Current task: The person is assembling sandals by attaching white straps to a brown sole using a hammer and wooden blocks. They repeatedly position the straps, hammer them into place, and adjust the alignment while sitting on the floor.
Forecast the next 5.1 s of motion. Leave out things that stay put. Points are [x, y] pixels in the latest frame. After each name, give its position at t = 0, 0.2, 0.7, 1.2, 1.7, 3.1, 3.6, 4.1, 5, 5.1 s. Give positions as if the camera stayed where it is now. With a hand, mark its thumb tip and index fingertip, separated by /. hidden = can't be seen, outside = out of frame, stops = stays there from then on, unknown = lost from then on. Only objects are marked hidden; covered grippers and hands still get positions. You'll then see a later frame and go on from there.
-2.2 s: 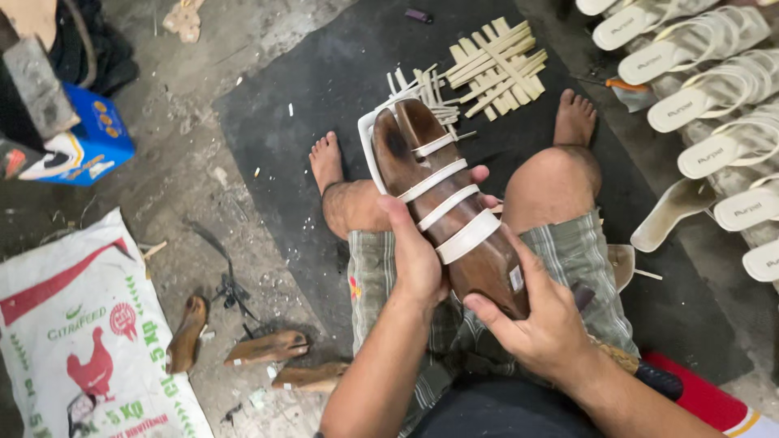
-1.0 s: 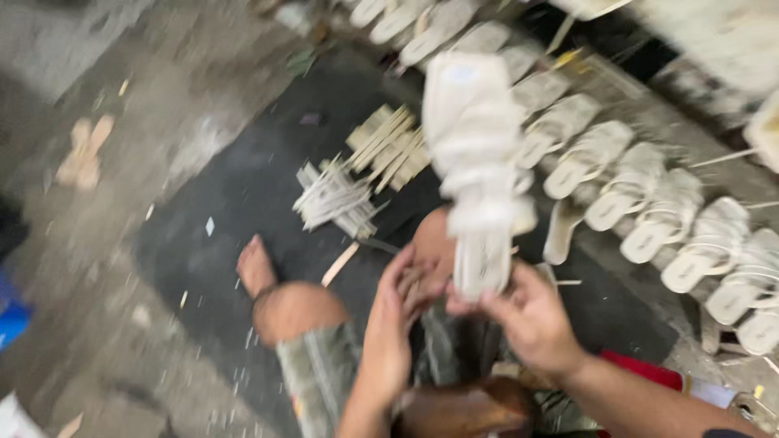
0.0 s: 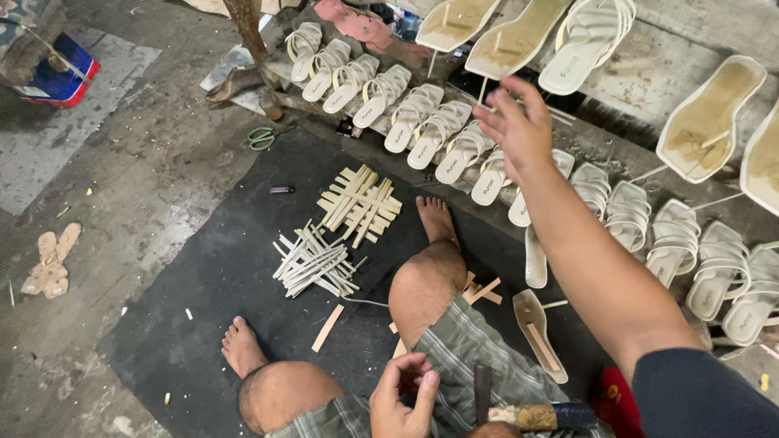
brown wooden shoe last: [497, 432] [497, 432] [497, 432] [429, 401] [427, 421] outside outside outside outside outside
white-edged sandal sole with toe strap: [517, 36] [505, 53] [291, 349] [321, 394] [394, 423] outside outside outside outside outside
left hand: [432, 375]/[421, 361] [429, 367]/[413, 349] [305, 356]/[280, 324] [274, 413]/[315, 351] [351, 402]/[421, 357] outside/[381, 400] [394, 431]/[375, 397] outside/[371, 410] outside/[384, 429] outside
right hand: [503, 97]/[506, 85] [477, 109]/[492, 74] outside/[448, 419] [485, 420]/[459, 370] [454, 362]/[435, 341] [437, 361]/[421, 379] [435, 400]/[424, 367] [453, 405]/[449, 406] [450, 426]/[444, 433] outside/[443, 437]

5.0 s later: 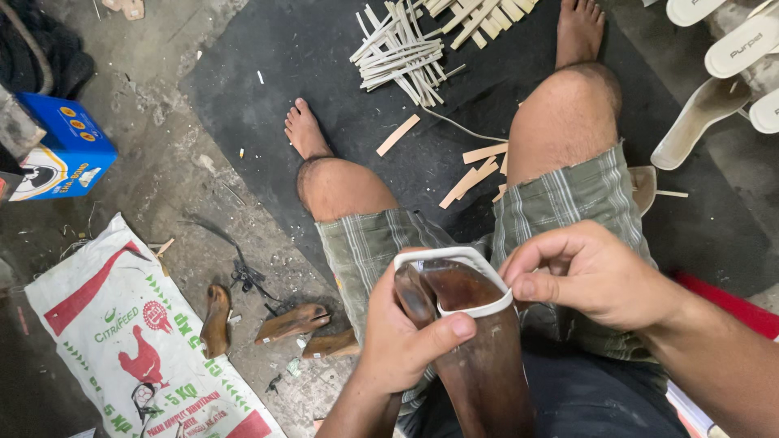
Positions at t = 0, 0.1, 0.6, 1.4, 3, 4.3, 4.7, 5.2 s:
brown wooden shoe last: [472, 353] [475, 364] [478, 358] [430, 207] [450, 186] [463, 308] [461, 314] [469, 388]
white-edged sandal sole with toe strap: [487, 322] [488, 335] [470, 314] [451, 185] [451, 170] [499, 293] [499, 299] [499, 349]
wide white strap: hidden hidden hidden hidden hidden [454, 350] [455, 368] outside
left hand: [467, 324]/[451, 265] [471, 344]/[451, 277] [484, 348]/[444, 283] [408, 205]/[430, 203] [440, 198]/[443, 191] [411, 336]/[459, 295] [405, 346]/[460, 303] [421, 396]/[486, 320]
right hand: [523, 286]/[511, 288] [524, 301]/[509, 292] [522, 324]/[485, 310] outside unknown

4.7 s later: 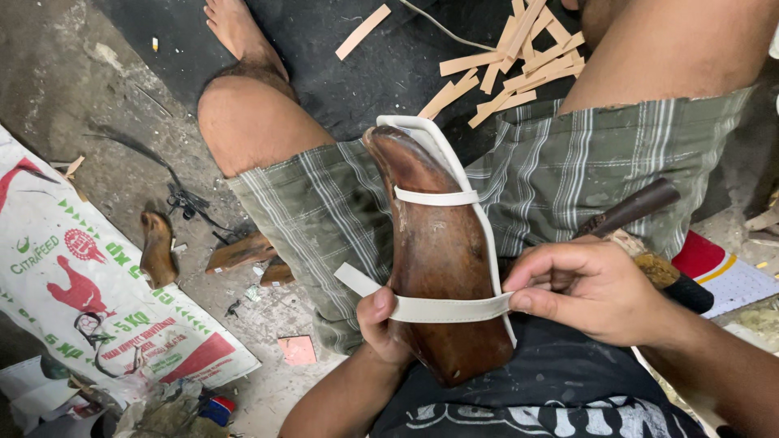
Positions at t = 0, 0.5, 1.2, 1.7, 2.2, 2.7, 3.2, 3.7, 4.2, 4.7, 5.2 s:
brown wooden shoe last: [441, 253] [452, 337] [531, 256] [575, 264] [600, 271] [573, 298] [450, 145] [429, 129] [457, 184] [479, 237] [489, 273]
white-edged sandal sole with toe strap: [484, 237] [486, 297] [494, 211] [534, 219] [567, 223] [576, 233] [427, 127] [409, 119] [443, 160] [457, 212] [471, 238]
wide white strap: [432, 309] [422, 403] [494, 275] [571, 279] [591, 297] [561, 332] [458, 177] [439, 165] [464, 216] [486, 297] [494, 339]
thin white strap: [441, 28] [441, 28] [441, 28] [441, 28] [441, 28] [441, 28] [441, 28] [441, 28] outside [507, 216] [495, 237]
left hand: [380, 291]/[438, 239] [407, 363]/[475, 267] [507, 260]/[482, 274] [498, 260]/[510, 267] [506, 277]/[524, 279] [521, 307]/[555, 223] [439, 138]/[451, 122] [420, 127]/[422, 113] [446, 177]/[445, 155] [463, 229]/[456, 198] [486, 257]/[465, 213]
right hand: [526, 300]/[513, 291] [485, 349]/[434, 269] [526, 106]/[516, 108] [634, 78]/[603, 106] [730, 94]/[666, 125] [645, 156]/[620, 173] outside [399, 19]/outside outside [638, 213]/[613, 204] [542, 258]/[564, 192]

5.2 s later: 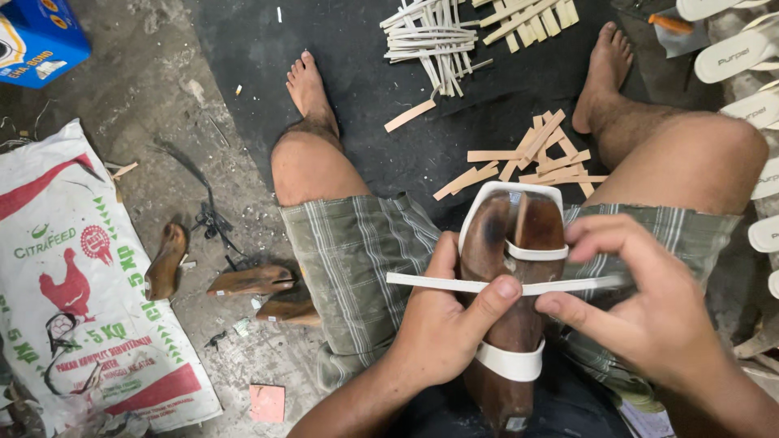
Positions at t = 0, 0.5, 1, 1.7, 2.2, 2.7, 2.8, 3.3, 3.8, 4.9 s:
brown wooden shoe last: [511, 304] [543, 311] [601, 307] [526, 324] [464, 304] [461, 327] [459, 337] [462, 325] [465, 314] [431, 207]
white-edged sandal sole with toe strap: [499, 274] [501, 273] [564, 270] [490, 280] [473, 275] [490, 294] [488, 308] [465, 361] [468, 282] [431, 193]
wide white strap: [510, 363] [535, 364] [590, 357] [519, 377] [473, 370] [472, 385] [476, 404] [415, 311] [467, 401] [444, 239]
thin white strap: [511, 288] [543, 282] [623, 270] [562, 302] [475, 302] [456, 328] [452, 357] [493, 411] [457, 339] [453, 255]
left hand: [514, 285]/[494, 257] [482, 272]/[480, 253] [500, 261]/[519, 260] [472, 315]/[472, 258] [468, 317]/[452, 228] [451, 341]/[441, 251] [463, 372]/[456, 272] outside/[472, 432] [465, 356]/[455, 254] [432, 212]/[420, 196]
right hand: [554, 305]/[575, 253] [609, 290]/[587, 242] [667, 280]/[630, 226] [602, 290]/[579, 247] [529, 295]/[525, 264] [519, 297]/[508, 296] [521, 319]/[512, 305] [527, 398]/[498, 365] [532, 354]/[477, 290] [461, 101]/[452, 85]

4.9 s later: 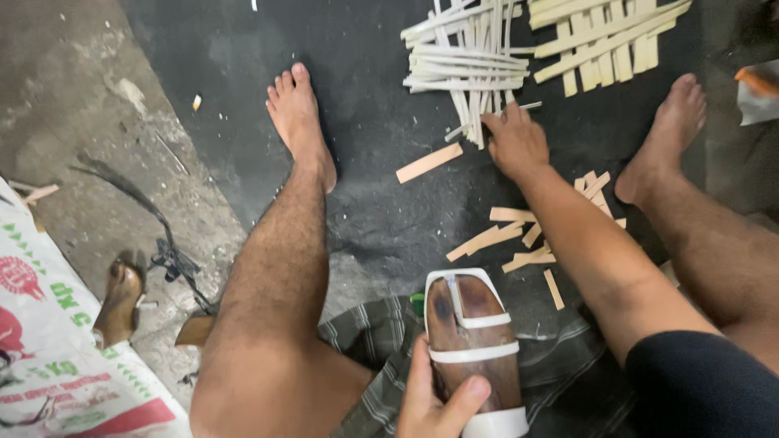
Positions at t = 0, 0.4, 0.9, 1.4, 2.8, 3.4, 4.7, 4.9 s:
brown wooden shoe last: [475, 359] [476, 358] [500, 380] [499, 380] [515, 248] outside outside outside
white-edged sandal sole with toe strap: [475, 335] [476, 337] [498, 353] [496, 354] [547, 199] outside outside outside
wide white strap: [495, 423] [498, 423] outside outside [531, 258] outside outside outside
thin white strap: [475, 354] [476, 353] [499, 366] [498, 368] [497, 178] outside outside outside
thin white strap: hidden hidden hidden hidden hidden [655, 378] outside outside
left hand: [481, 382]/[456, 323] [481, 382]/[456, 324] [506, 400]/[480, 337] [506, 403]/[478, 336] [494, 227]/[485, 173] outside outside outside
right hand: [493, 139]/[484, 116] [486, 154]/[493, 140] [496, 168]/[501, 167] [506, 164]/[505, 166] [544, 116]/[522, 104] outside/[643, 417] outside outside

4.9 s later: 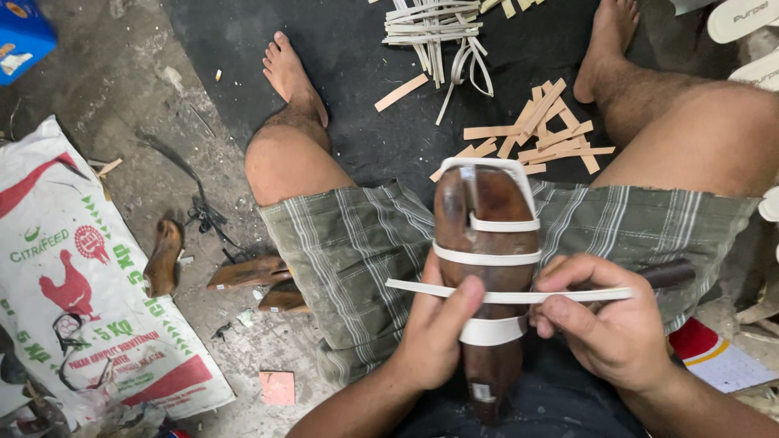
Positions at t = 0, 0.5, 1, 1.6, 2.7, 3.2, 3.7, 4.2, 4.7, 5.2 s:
brown wooden shoe last: [489, 282] [463, 299] [459, 326] [558, 305] [502, 210] [490, 184] [478, 158] [467, 133] [473, 124] [468, 122]
white-edged sandal sole with toe strap: [511, 249] [502, 272] [503, 283] [521, 263] [594, 203] [488, 151] [489, 152] [479, 161] [484, 157] [485, 154]
wide white strap: [493, 331] [465, 341] [472, 386] [557, 335] hidden [451, 151] [449, 152] [442, 155] [447, 146] [448, 142]
thin white strap: [487, 258] [462, 275] [464, 325] [564, 258] [576, 190] [525, 125] [525, 128] [516, 139] [523, 124] [520, 128]
thin white strap: [509, 296] [467, 311] [468, 359] [549, 297] [524, 197] [490, 128] [490, 131] [483, 143] [488, 134] [487, 133]
hammer with wooden handle: [657, 282] [657, 282] [657, 282] [657, 282] [600, 308] [671, 290] [570, 246] [724, 324] [573, 206] [557, 238]
left hand: [472, 283]/[472, 234] [418, 289]/[457, 251] [438, 351]/[461, 279] [520, 289]/[507, 284] [536, 248]/[518, 181] [425, 172]/[398, 122] [409, 149]/[396, 136] [403, 161]/[390, 144] [407, 153]/[396, 137] [409, 145]/[398, 128]
right hand: [549, 306]/[541, 293] [526, 306]/[518, 297] [524, 345]/[496, 320] [632, 164]/[579, 183] [623, 294]/[637, 251] [657, 302]/[626, 272] [568, 255]/[557, 250] [616, 291]/[595, 285] [583, 232]/[569, 248] [571, 223]/[560, 242]

